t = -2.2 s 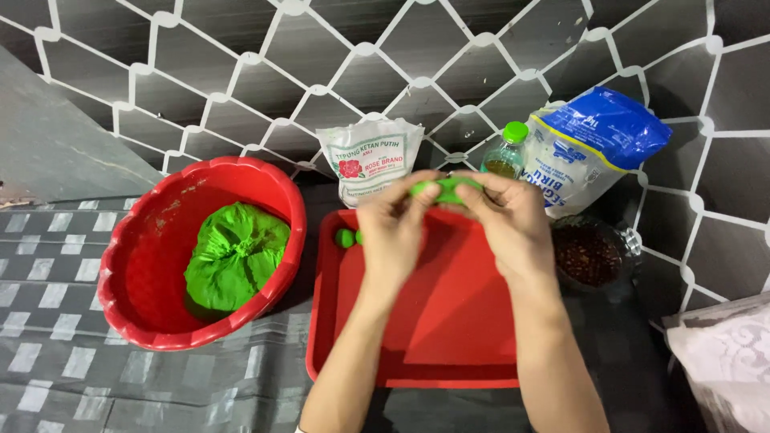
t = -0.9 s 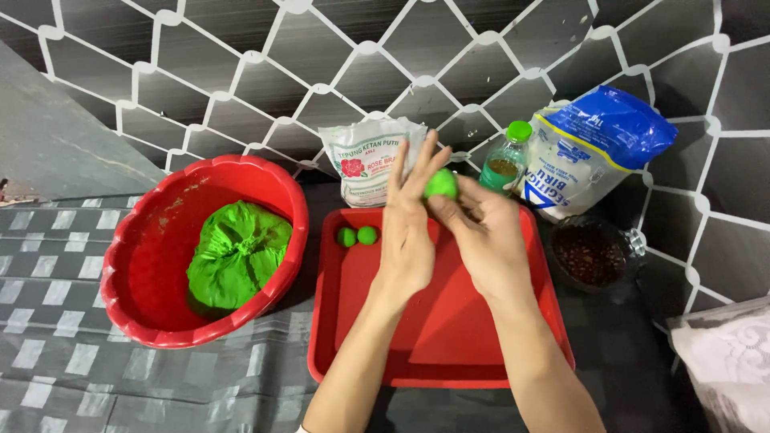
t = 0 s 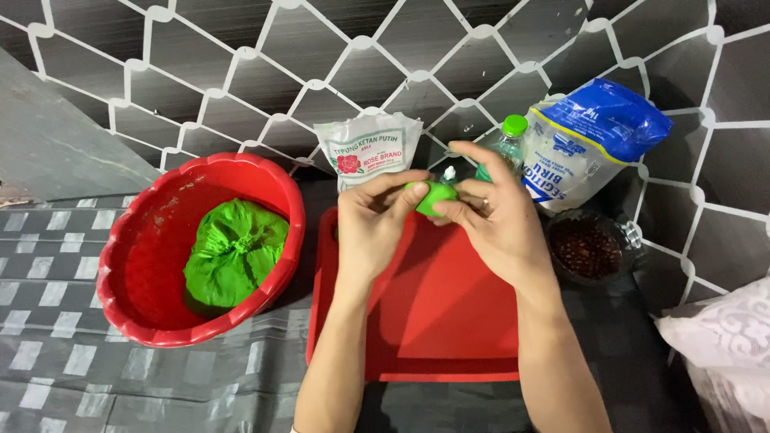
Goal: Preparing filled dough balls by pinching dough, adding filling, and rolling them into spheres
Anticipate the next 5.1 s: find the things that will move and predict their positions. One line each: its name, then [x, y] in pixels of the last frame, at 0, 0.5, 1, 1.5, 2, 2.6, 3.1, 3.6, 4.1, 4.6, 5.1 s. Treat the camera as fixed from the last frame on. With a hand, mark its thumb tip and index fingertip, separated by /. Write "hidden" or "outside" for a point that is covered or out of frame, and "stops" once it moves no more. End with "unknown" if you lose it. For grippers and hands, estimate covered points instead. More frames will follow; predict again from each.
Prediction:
green dough piece: [436, 198] [458, 173] [394, 177] [444, 187] [446, 156] [445, 173] [435, 184] [378, 181] [348, 169] [450, 175] [508, 164]
left hand: [431, 186]/[430, 171] [445, 185]/[448, 168] [397, 173]/[392, 156] [452, 189]/[429, 143] [443, 186]/[436, 140] [423, 183]/[437, 137] [429, 180]/[432, 157] [374, 174]/[385, 163] [335, 172]/[364, 140] [454, 187]/[434, 130] [392, 177]/[403, 189]
right hand: [435, 209]/[452, 144] [468, 173]/[478, 136] [491, 186]/[479, 137] [444, 197]/[464, 136] [483, 176]/[477, 127] [436, 189]/[446, 144] [451, 186]/[461, 139] [568, 147]/[456, 142] [535, 152]/[445, 134] [432, 183]/[434, 150] [499, 165]/[493, 141]

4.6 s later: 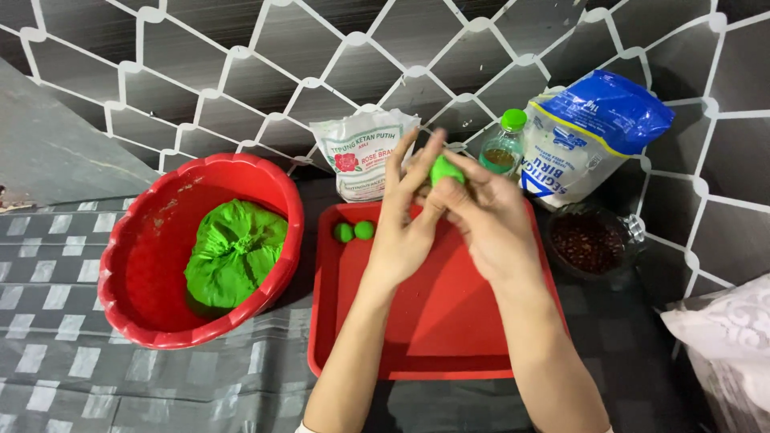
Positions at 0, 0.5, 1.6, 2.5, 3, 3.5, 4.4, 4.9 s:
green dough piece: [446, 172] [506, 159] hidden hidden [511, 236] [336, 240] [437, 208] [424, 188]
left hand: [451, 184]/[429, 127] [388, 174]/[399, 187] [320, 198]/[349, 137] [535, 250]/[516, 144] [554, 279]/[502, 168] [273, 202]/[306, 113] [417, 202]/[429, 163] [426, 180]/[442, 174]
right hand: [428, 180]/[430, 147] [496, 160]/[490, 136] [397, 280]/[400, 166] [580, 188]/[565, 108] [611, 191]/[583, 121] [381, 330]/[356, 206] [452, 232]/[468, 171] [451, 199]/[434, 159]

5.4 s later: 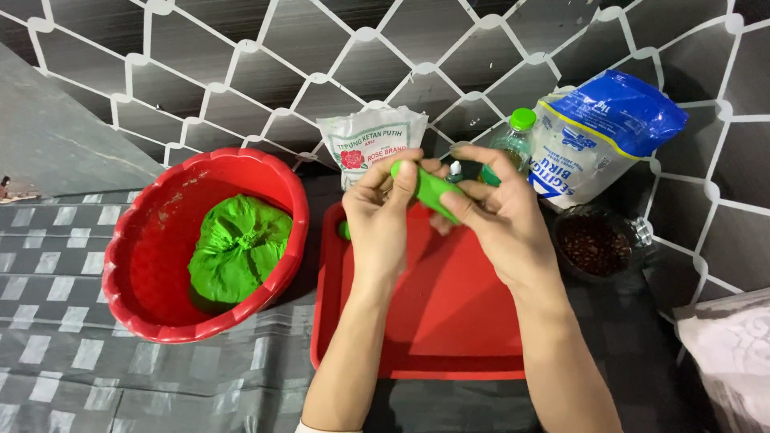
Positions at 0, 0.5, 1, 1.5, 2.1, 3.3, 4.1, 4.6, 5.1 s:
green dough piece: [430, 189] [451, 175] [441, 180] [435, 191] [403, 168] [417, 179] [418, 252] [415, 256] [425, 258]
left hand: [408, 164]/[425, 155] [471, 199]/[452, 142] [436, 173]/[452, 158] [444, 180]/[440, 161] [410, 166]/[411, 145] [417, 170]/[426, 155] [396, 208]/[419, 119] [361, 279]/[355, 122] [398, 248]/[416, 121]
right hand: [446, 194]/[451, 152] [463, 180]/[475, 132] [444, 187]/[455, 139] [452, 193]/[465, 144] [471, 186]/[484, 127] [556, 159]/[508, 108] [434, 249]/[452, 163] [393, 255]/[458, 152] [410, 252]/[476, 147]

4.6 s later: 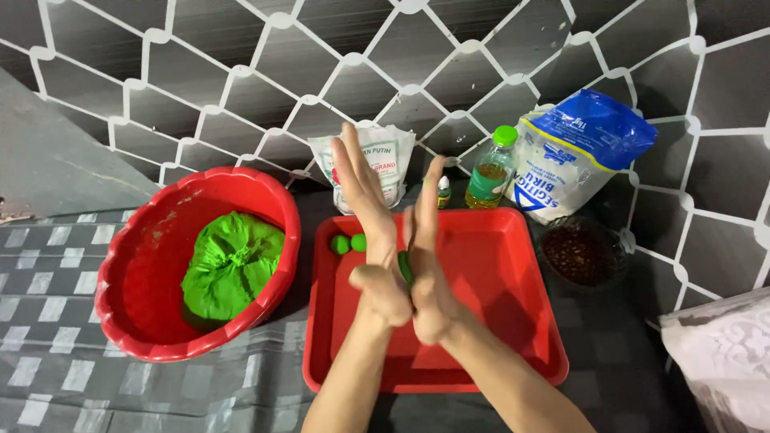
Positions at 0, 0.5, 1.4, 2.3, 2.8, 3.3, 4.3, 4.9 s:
green dough piece: [405, 267] [415, 269] [483, 249] [453, 246] [448, 267] [434, 256] [434, 247] [440, 253]
left hand: [352, 289]/[348, 142] [388, 259]/[405, 140] [455, 234]/[473, 166] [465, 206]/[467, 161] [385, 209]/[461, 152] [353, 202]/[461, 147] [371, 193]/[447, 150] [369, 188]/[455, 152]
right hand: [384, 266]/[446, 168] [400, 264]/[463, 164] [511, 234]/[539, 118] [562, 204]/[545, 149] [476, 183]/[498, 131] [477, 181]/[492, 121] [469, 161]/[449, 123] [453, 179]/[447, 139]

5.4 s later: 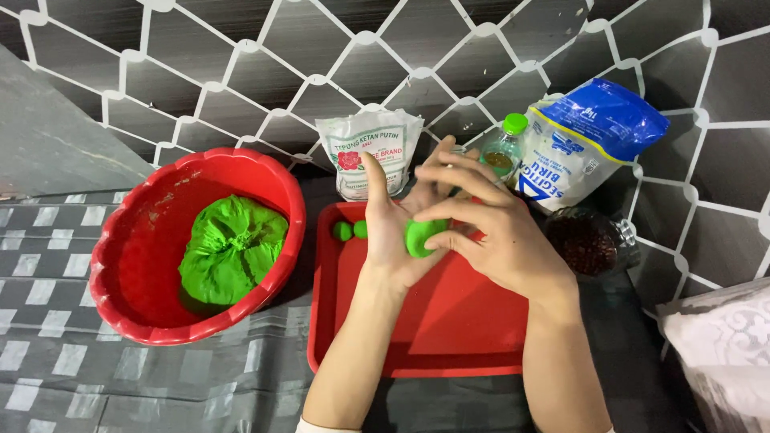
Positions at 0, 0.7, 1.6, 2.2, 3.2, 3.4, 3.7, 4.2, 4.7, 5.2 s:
green dough piece: [425, 236] [424, 226] [444, 246] [462, 252] [441, 239] [440, 244] [443, 232] [449, 239] [437, 247] [389, 215]
left hand: [361, 155]/[455, 142] [364, 157]/[453, 147] [376, 176]/[487, 141] [383, 177]/[472, 141] [395, 173]/[466, 132] [398, 173]/[472, 147] [378, 171]/[460, 137] [391, 181]/[469, 153] [365, 163]/[466, 133] [314, 158]/[386, 113]
right hand: [427, 238]/[419, 224] [441, 235]/[428, 188] [503, 168]/[511, 131] [475, 168]/[473, 128] [506, 150]/[478, 125] [503, 150]/[470, 125] [488, 154]/[453, 127] [473, 160]/[445, 128] [461, 174]/[469, 118] [565, 226]/[558, 218]

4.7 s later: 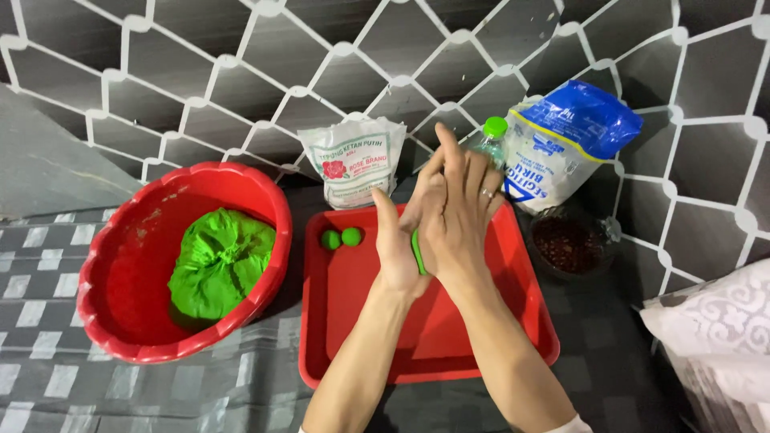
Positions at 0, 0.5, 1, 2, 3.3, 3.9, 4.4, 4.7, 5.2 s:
green dough piece: [419, 251] [370, 222] [385, 221] [388, 220] [388, 219] [384, 217] [384, 219] [392, 223] [406, 232]
pinch of dark brown filling: hidden hidden hidden hidden hidden hidden hidden [546, 196] [404, 228]
left hand: [342, 172]/[442, 138] [293, 168]/[363, 120] [324, 163]/[383, 133] [340, 163]/[386, 140] [345, 164]/[387, 142] [341, 164]/[382, 142] [341, 165]/[381, 142] [349, 168]/[390, 145] [372, 173]/[415, 157]
right hand: [440, 178]/[444, 123] [550, 225]/[542, 217] [549, 250]/[549, 243] [556, 242]/[550, 235] [558, 235]/[547, 225] [542, 238]/[536, 232] [545, 237]/[540, 230] [543, 207]/[540, 195] [410, 231]/[403, 223]

